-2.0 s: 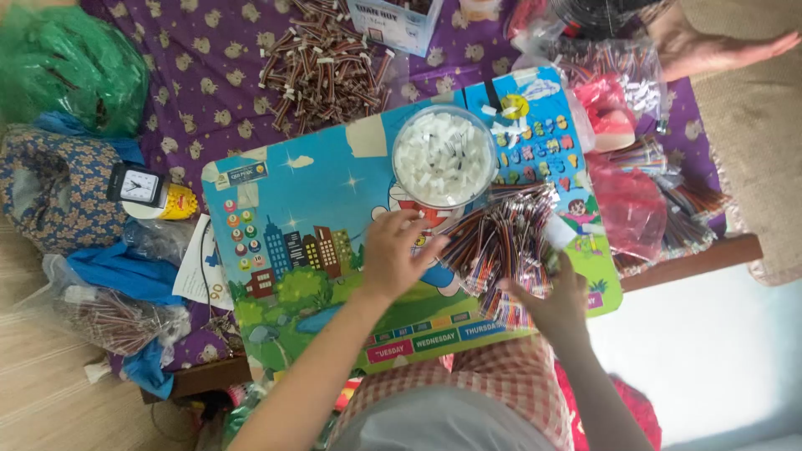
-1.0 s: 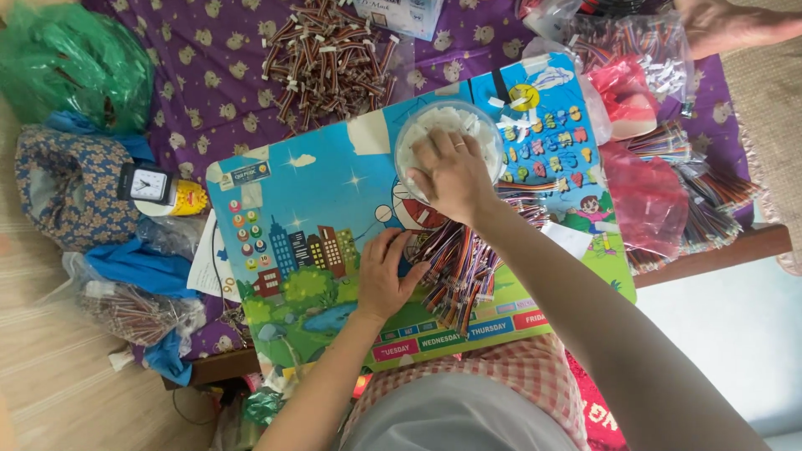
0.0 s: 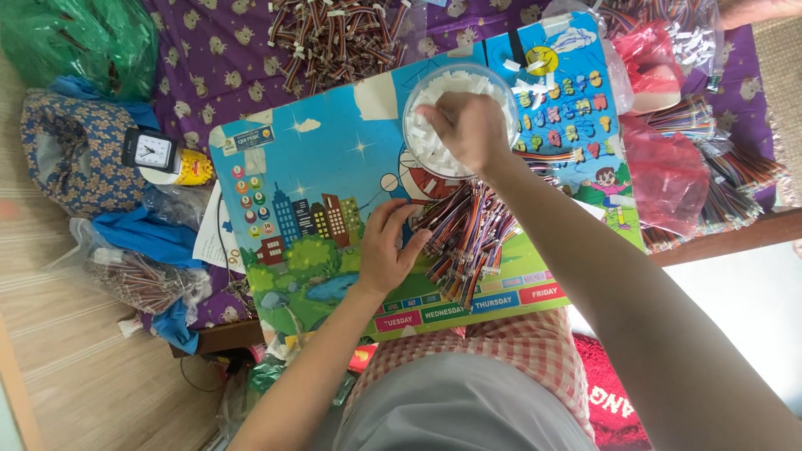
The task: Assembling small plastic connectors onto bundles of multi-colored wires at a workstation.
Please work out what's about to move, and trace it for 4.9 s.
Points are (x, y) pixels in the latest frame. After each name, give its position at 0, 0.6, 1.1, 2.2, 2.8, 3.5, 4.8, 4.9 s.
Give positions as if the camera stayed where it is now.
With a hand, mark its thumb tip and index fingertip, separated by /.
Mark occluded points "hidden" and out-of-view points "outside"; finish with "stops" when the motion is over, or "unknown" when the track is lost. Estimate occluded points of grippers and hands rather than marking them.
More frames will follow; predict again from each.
handful of white plastic connectors: hidden (487, 115) (481, 330) hidden (531, 347) (503, 328) (497, 347) (498, 353)
multi-colored wire strip: hidden (439, 258) (432, 280) (428, 284) (446, 350) (451, 322) (435, 332) (435, 335)
left hand: (426, 231)/(415, 206) (456, 270)/(440, 258) (447, 291)/(428, 276) (457, 316)/(461, 308) (458, 329)/(472, 324) (449, 324)/(460, 319) (445, 356)/(456, 355) (445, 355)/(456, 356)
right hand: (424, 106)/(438, 125) (488, 75)/(482, 65) (455, 283)/(443, 304) (445, 333)/(445, 325) (489, 309)/(479, 303) (497, 293)/(453, 277) (461, 335)/(449, 317) (454, 343)/(447, 325)

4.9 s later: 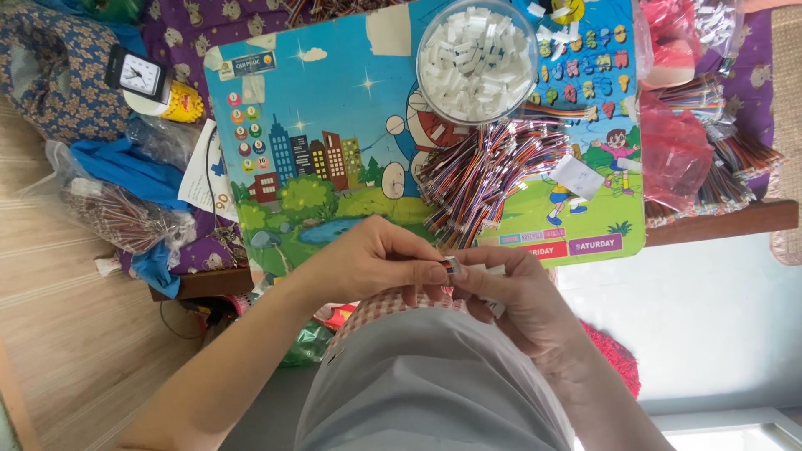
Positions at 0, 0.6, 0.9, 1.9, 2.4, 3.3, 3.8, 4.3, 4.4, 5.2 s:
handful of white plastic connectors: (494, 288) (517, 287) (515, 286) (512, 274) (508, 278) (493, 262) (493, 269) (477, 261) hidden hidden
multi-colored wire strip: (432, 267) (408, 283) (410, 282) (436, 270) (438, 270) (436, 251) (367, 197) stops
multi-colored wire strip: hidden hidden hidden hidden hidden hidden (454, 222) (450, 180) (449, 185) (472, 280)
left hand: (445, 276)/(455, 280) (444, 285)/(450, 293) (440, 282)/(451, 287) (445, 262)/(453, 283) (449, 265)/(463, 280) (442, 257)/(435, 266) (440, 157)/(436, 160) (475, 215)/(460, 201) (469, 217)/(474, 214) (501, 266)/(512, 264)
right hand: (451, 276)/(445, 260) (473, 287)/(466, 267) (468, 284)/(462, 265) (469, 269)/(470, 257) (464, 270)/(467, 259) (453, 254)/(455, 246) (475, 224)/(462, 221) (452, 217)/(444, 224) (454, 227)/(446, 230) (478, 232)/(468, 226)

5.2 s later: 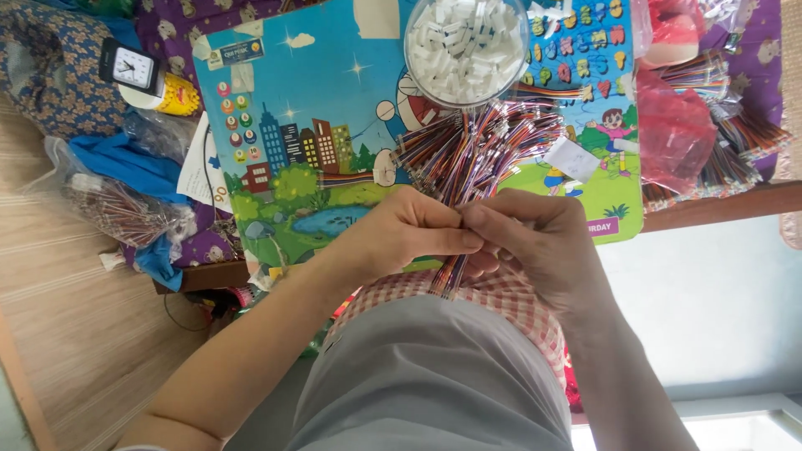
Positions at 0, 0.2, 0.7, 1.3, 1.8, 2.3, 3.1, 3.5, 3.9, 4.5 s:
handful of white plastic connectors: hidden hidden (509, 260) (524, 272) (522, 276) (516, 277) (508, 258) (507, 256) (509, 256) (487, 262)
multi-colored wire strip: (454, 263) (437, 272) (441, 245) (421, 263) (400, 272) (401, 272) (410, 252) (410, 253) (414, 251) (407, 243)
left hand: (482, 248)/(494, 246) (478, 257)/(481, 262) (465, 251)/(472, 257) (450, 264)/(454, 277) (446, 270)/(447, 282) (438, 265)/(449, 277) (437, 250)/(444, 270) (435, 233)/(439, 259) (437, 250)/(437, 271) (430, 247)/(426, 274)
right hand: (460, 215)/(451, 209) (458, 216)/(447, 213) (485, 233)/(455, 199) (480, 266)/(471, 247) (474, 274)/(464, 245) (462, 271)/(449, 244) (456, 256)/(463, 238) (456, 257)/(461, 239) (460, 261)/(462, 242) (443, 259)/(445, 245)

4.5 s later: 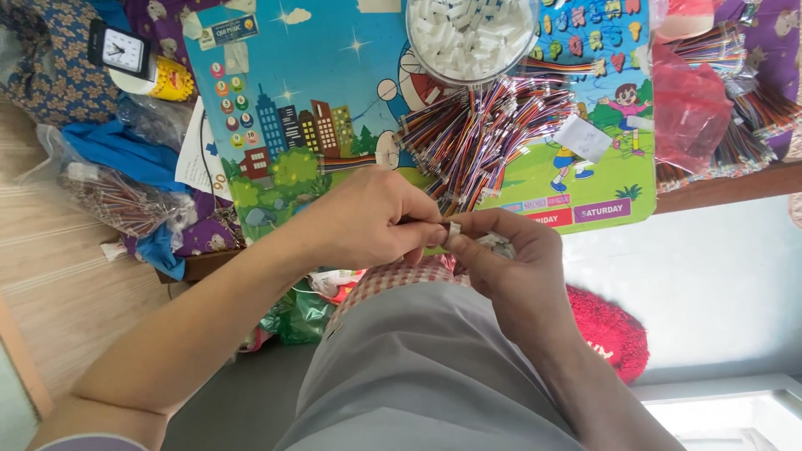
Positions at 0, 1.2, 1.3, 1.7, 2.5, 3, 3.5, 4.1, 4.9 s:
handful of white plastic connectors: (496, 246) (468, 232) (471, 240) hidden hidden hidden (503, 257) (500, 246) (524, 259)
multi-colored wire strip: (416, 225) (324, 192) stops
multi-colored wire strip: hidden (439, 170) (439, 171) (452, 161) (442, 205) (444, 244) (444, 247) (433, 245) (415, 253)
left hand: (438, 231)/(434, 259) (430, 186)/(436, 170) (441, 187)/(462, 186) (474, 212)/(490, 199) (444, 168)/(467, 166) (479, 236)/(484, 240) (462, 254)/(473, 257) (450, 253)/(460, 255) (451, 250)/(456, 257)
right hand: (450, 244)/(453, 229) (446, 193)/(434, 203) (441, 204)/(433, 217) (466, 210)/(454, 217) (456, 255)/(450, 260) (489, 196)/(478, 209) (481, 213)/(461, 207) (469, 225)/(472, 218) (478, 256)/(468, 228)

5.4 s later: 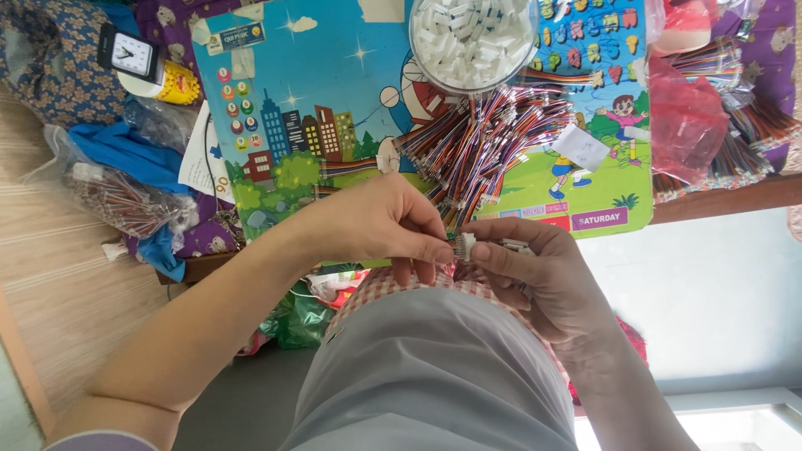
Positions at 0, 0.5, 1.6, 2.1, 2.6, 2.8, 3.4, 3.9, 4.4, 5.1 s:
handful of white plastic connectors: (519, 258) (506, 250) (496, 244) (499, 252) (500, 244) (500, 243) (498, 240) (473, 242) (453, 244) hidden
multi-colored wire strip: (420, 253) (428, 237) (422, 230) (426, 235) (429, 233) (434, 238) (438, 224) (353, 172) hidden hidden
multi-colored wire strip: hidden hidden hidden hidden hidden hidden hidden (451, 205) (425, 181) (435, 194)
left hand: (449, 259)/(457, 260) (445, 244)/(452, 261) (437, 235)/(437, 264) (435, 245)/(424, 265) (447, 240)/(438, 264) (439, 235)/(427, 255) (439, 229)/(427, 240) (376, 170)/(374, 170) (410, 156)/(404, 156) (444, 170)/(463, 166)
right hand: (474, 257)/(467, 234) (455, 248)/(458, 228) (454, 242)/(454, 226) (456, 248)/(456, 234) (459, 239)/(459, 224) (455, 242)/(459, 227) (459, 231)/(458, 222) (462, 215)/(455, 222) (432, 194)/(417, 201) (448, 242)/(439, 236)

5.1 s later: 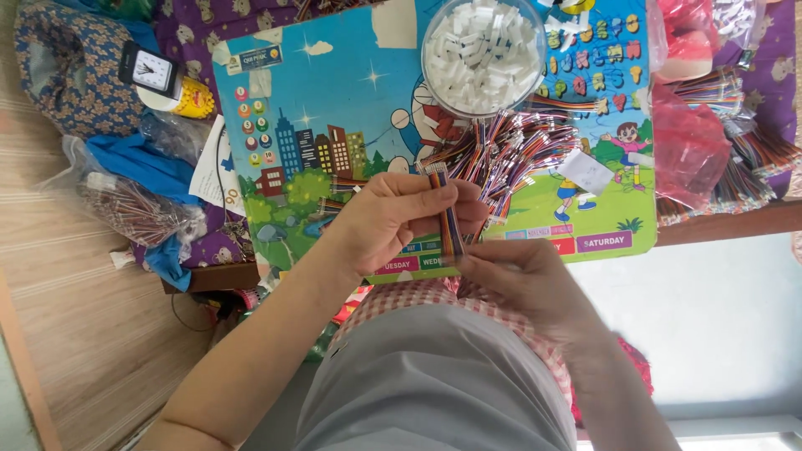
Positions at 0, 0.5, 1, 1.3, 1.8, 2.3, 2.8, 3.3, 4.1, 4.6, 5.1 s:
handful of white plastic connectors: hidden hidden (509, 267) (516, 284) (523, 278) (530, 283) (534, 281) (531, 279) (530, 272) (527, 266) (509, 271)
multi-colored wire strip: (446, 215) (452, 262) (458, 267) (453, 265) (445, 274) (421, 271) (423, 271) (422, 269) (426, 268) (431, 264) (435, 253)
left hand: (457, 195)/(475, 191) (488, 246)/(495, 247) (478, 273)/(488, 276) (473, 270)/(483, 273) (467, 276)/(473, 287) (457, 274)/(463, 283) (458, 272)/(464, 284) (457, 272)/(460, 283) (455, 270)/(467, 274) (450, 266)/(464, 273) (453, 257)/(462, 274)
right hand: (458, 262)/(449, 256) (493, 206)/(486, 220) (493, 242)/(479, 227) (495, 257)/(476, 243) (482, 285)/(474, 262) (485, 281)/(477, 259) (489, 280)/(479, 255) (486, 279)/(476, 255) (489, 277)/(480, 257) (477, 271)/(479, 254) (466, 263)/(469, 249)

